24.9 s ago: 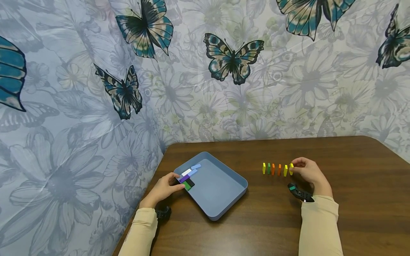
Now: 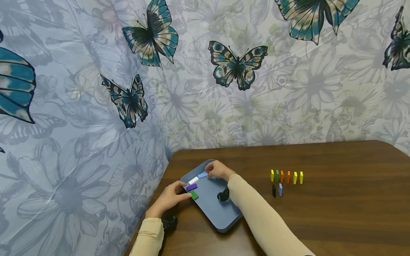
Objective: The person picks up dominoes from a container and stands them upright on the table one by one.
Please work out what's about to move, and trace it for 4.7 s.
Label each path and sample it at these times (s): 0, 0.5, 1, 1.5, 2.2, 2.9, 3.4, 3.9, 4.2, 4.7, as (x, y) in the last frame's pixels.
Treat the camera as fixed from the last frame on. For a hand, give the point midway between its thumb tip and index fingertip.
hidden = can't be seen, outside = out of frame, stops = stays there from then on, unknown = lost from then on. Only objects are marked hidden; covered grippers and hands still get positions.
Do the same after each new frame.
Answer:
light blue domino: (202, 175) (202, 176) (202, 177) (202, 176) (208, 178) (213, 172) (222, 170) (236, 172) (249, 174) (267, 176)
right hand: (206, 175) (205, 178) (205, 178) (206, 176) (208, 174) (210, 170) (222, 167) (237, 167) (249, 169) (269, 171)

